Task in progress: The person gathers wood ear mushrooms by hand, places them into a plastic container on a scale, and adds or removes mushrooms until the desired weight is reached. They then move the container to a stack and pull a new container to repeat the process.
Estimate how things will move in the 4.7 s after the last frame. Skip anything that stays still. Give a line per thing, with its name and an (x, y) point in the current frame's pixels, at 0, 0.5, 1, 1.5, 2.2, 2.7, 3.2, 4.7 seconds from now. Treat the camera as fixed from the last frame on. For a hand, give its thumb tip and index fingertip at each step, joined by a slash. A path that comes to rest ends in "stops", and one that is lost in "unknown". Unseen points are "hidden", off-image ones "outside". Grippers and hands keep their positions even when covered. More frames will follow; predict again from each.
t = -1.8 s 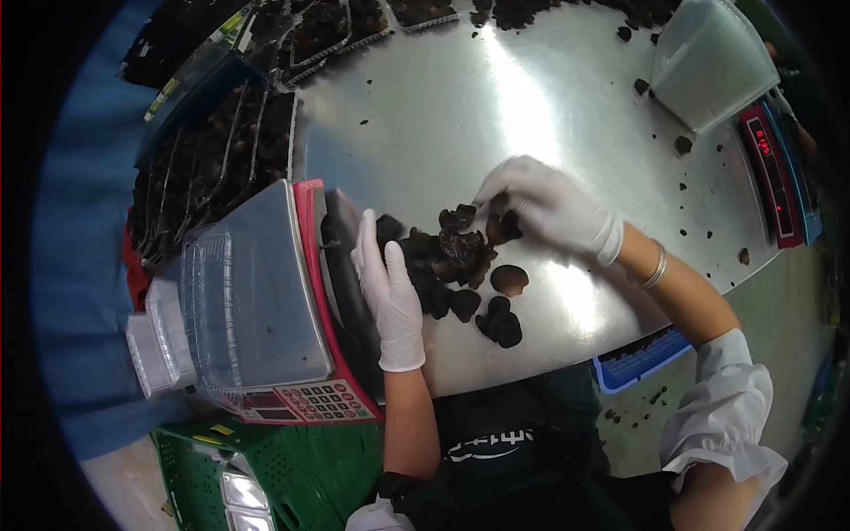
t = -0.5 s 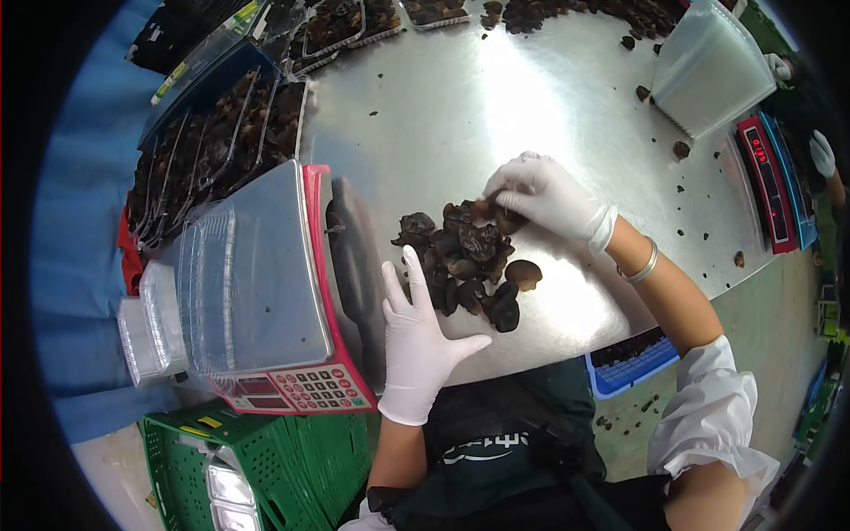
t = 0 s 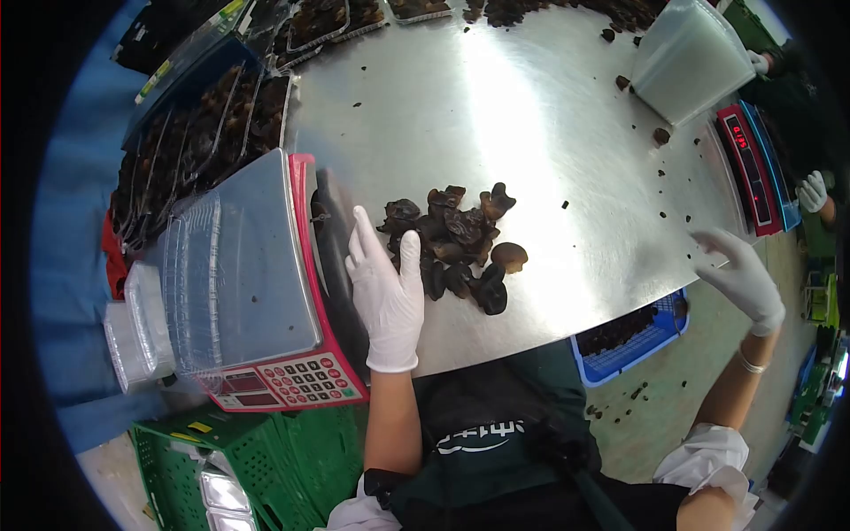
handful of wood ear mushrooms: (452, 246) (460, 252) (449, 223) (178, 277) (194, 269) (201, 262) stops
round brown wood ear mushroom: (509, 256) (509, 256) (509, 256) (509, 256) (506, 261) (231, 291) (176, 291) hidden
left hand: (415, 233)/(357, 213) (483, 322)/(408, 232) (462, 249)/(401, 193) (187, 319)/(149, 277) (156, 305)/(142, 279) (189, 389)/(160, 354) (243, 373)/(223, 356) (505, 350)/(515, 344)
right hand: (703, 272)/(694, 233) (516, 307)/(454, 200) (455, 259)/(421, 196) (178, 289)/(162, 248) (498, 290)/(482, 258) (223, 323)/(189, 309) (144, 297)/(146, 285) (726, 261)/(737, 259)

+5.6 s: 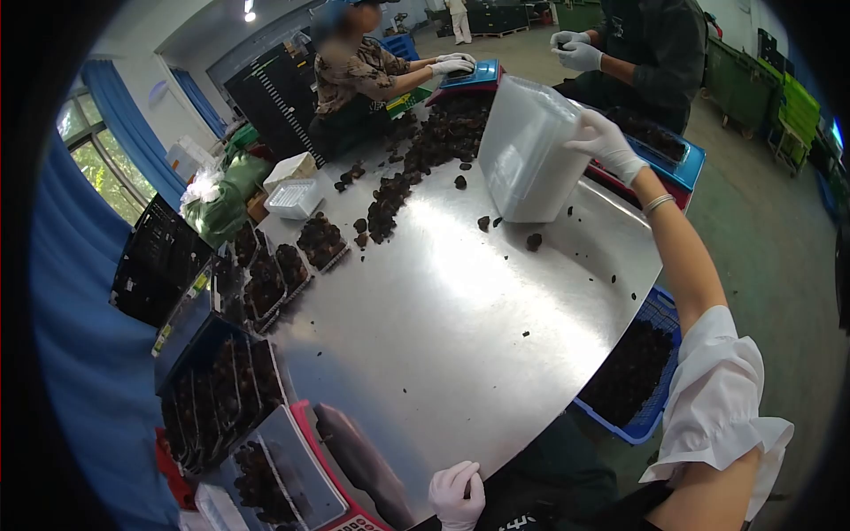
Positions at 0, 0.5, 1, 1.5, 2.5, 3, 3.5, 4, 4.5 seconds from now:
tall stack of clear plastic containers: (534, 150) (543, 153) (494, 143) (477, 146) (606, 172) stops
loose pile of wood ear mushrooms: hidden hidden hidden hidden (507, 116) (517, 148) (454, 188) (409, 247) (402, 233)
left hand: (472, 476)/(474, 469) (488, 450)/(490, 441) (465, 246)/(461, 239) (439, 166)/(453, 172) (437, 274)/(418, 254) (422, 285)/(399, 263) (423, 286)/(398, 262) (417, 274)/(375, 257) (414, 272)/(370, 255)
right hand: (563, 145)/(572, 128) (564, 160)/(563, 127) (481, 140)/(481, 126) (526, 160)/(508, 166) (447, 209)/(436, 182) (536, 116)/(564, 118) (433, 174)/(441, 171) (405, 147)/(412, 137) (397, 217)/(395, 206)

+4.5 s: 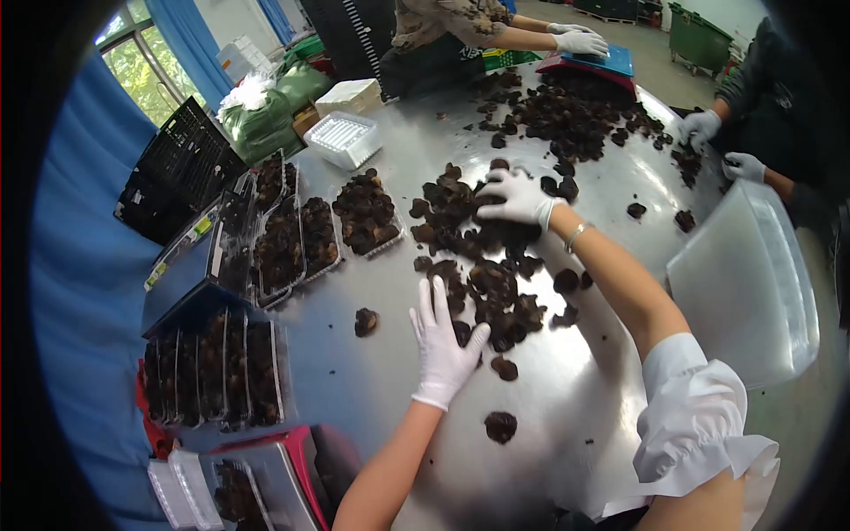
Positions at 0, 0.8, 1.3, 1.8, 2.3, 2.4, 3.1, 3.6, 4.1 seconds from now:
loose pile of wood ear mushrooms: (485, 252) (502, 434) (466, 412) stops
handful of wood ear mushrooms: hidden hidden (433, 515) (410, 510) (424, 527) (422, 529) (437, 526) (446, 529) (433, 524)
small brown wood ear mushroom: hidden hidden hidden hidden hidden hidden (510, 495) (557, 503) (560, 500)
left hand: (489, 325)/(434, 279) outside (440, 523)/(406, 499) (420, 522)/(388, 491) (422, 529)/(404, 499) (423, 530)/(405, 499) (418, 529)/(391, 503) (416, 530)/(397, 508) (417, 530)/(401, 509)
right hand: (480, 219)/(479, 198) (558, 450)/(562, 412) (485, 473)/(478, 463) (659, 485)/(677, 457) (446, 528)/(429, 516) (468, 495)/(450, 486) outside/(432, 529) (501, 514)/(491, 491) outside/(420, 530)

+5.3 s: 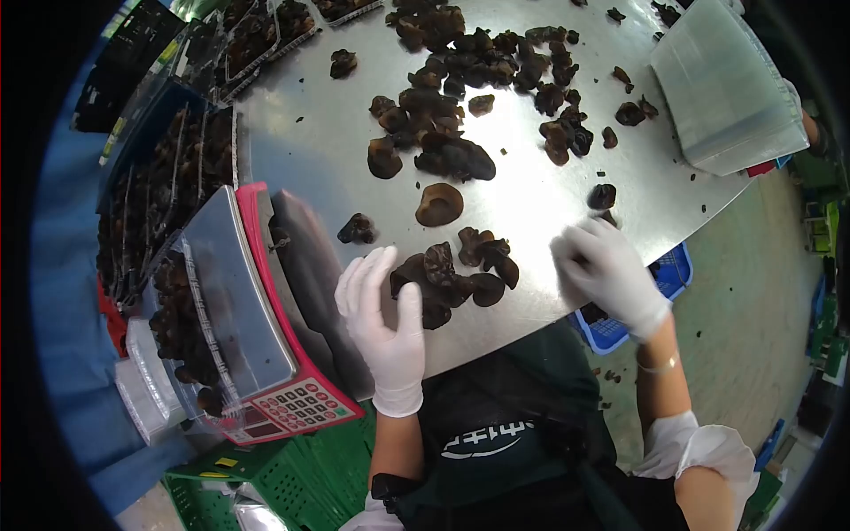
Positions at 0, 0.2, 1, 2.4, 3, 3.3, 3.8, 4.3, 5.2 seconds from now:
handful of wood ear mushrooms: (445, 281) (453, 280) (430, 291) (431, 287) (437, 285) (421, 290) (429, 288) stops
large dark wood ear mushroom: (457, 158) (457, 158) (457, 158) (457, 158) (457, 158) (457, 158) (458, 157) (554, 191) (558, 205)
small brown wood ear mushroom: (598, 223) (664, 236) hidden hidden hidden hidden hidden hidden hidden
ragged dark wood ear mushroom: (501, 263) (501, 263) (501, 263) (501, 263) (561, 253) (721, 234) hidden hidden hidden
left hand: (415, 285)/(388, 253) (438, 268)/(428, 258) (371, 291)/(379, 272) (421, 276)/(406, 247) (409, 276)/(410, 258) (394, 288)/(372, 256) (442, 250)/(426, 212) (401, 285)/(394, 256) (380, 296)/(356, 268)
right hand: (569, 258)/(575, 256) (668, 269)/(669, 264) (563, 230)/(557, 207) (676, 233)/(675, 209) (570, 255)/(568, 244) (677, 233)/(666, 219) (473, 171)/(465, 121) (565, 167)/(533, 150) (589, 171)/(530, 158)

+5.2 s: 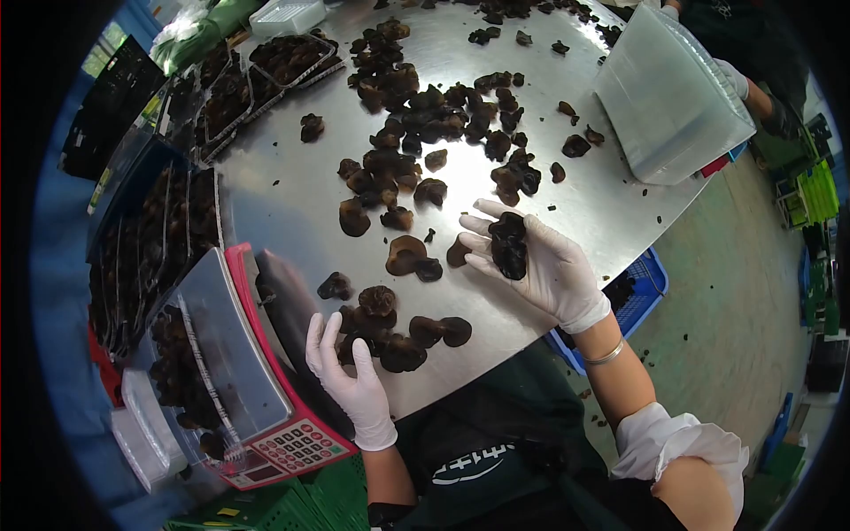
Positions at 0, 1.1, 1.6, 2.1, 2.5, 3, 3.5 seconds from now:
handful of wood ear mushrooms: (394, 332) (394, 332) (406, 342) (400, 330) (224, 362) (191, 403) (191, 403)
large dark wood ear mushroom: (509, 244) (427, 321) hidden hidden hidden hidden hidden
small clump of wood ear mushrooms: hidden hidden hidden hidden hidden (161, 367) (207, 286)
left hand: (360, 341)/(337, 318) (344, 294)/(310, 271) (384, 364)/(354, 321) (398, 358)/(364, 309) (236, 405)/(164, 365) (212, 450)/(157, 436) (152, 435)/(142, 437)
right hand: (529, 212)/(477, 207) (467, 275)/(464, 263) (471, 370)/(426, 273) (416, 357)/(374, 309) (244, 401)/(176, 359) (168, 383)/(152, 385) (190, 285)/(188, 277)

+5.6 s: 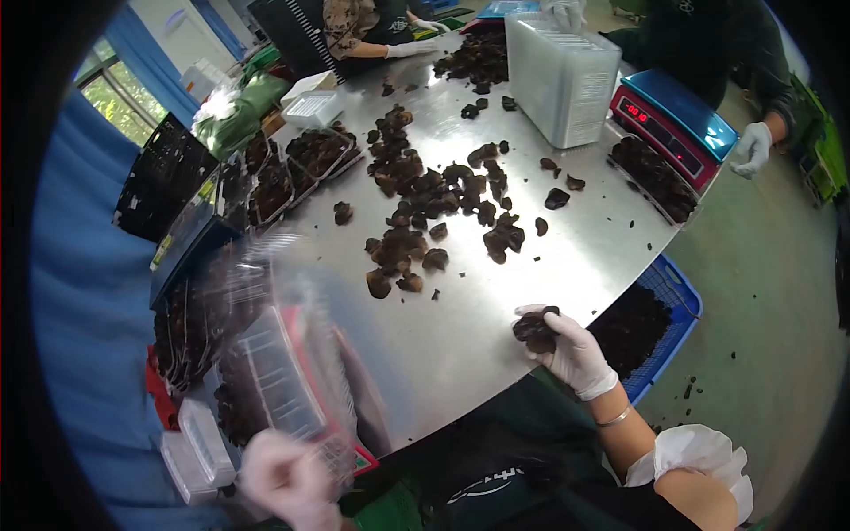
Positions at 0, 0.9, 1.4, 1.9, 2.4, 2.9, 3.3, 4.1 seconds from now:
loose pile of wood ear mushrooms: (441, 206) (441, 206) (425, 211) (427, 219) (431, 247) stops
small clump of wood ear mushrooms: (537, 329) (366, 347) stops
clear plastic container: (279, 358) (371, 368) (353, 353) stops
left hand: (283, 446)/(293, 457) (408, 372)/(397, 392) (396, 255)/(362, 243) (421, 309)/(402, 270) (409, 311)/(402, 282) (418, 369)/(410, 337) (427, 390)/(403, 354) (446, 360)/(448, 341)
right hand: (549, 314)/(522, 311) (398, 343)/(378, 313) (435, 205)/(442, 181) (450, 234)/(448, 223) (473, 265)/(457, 232) (482, 224)/(469, 213) (558, 332)/(550, 271) (532, 285)/(532, 252)

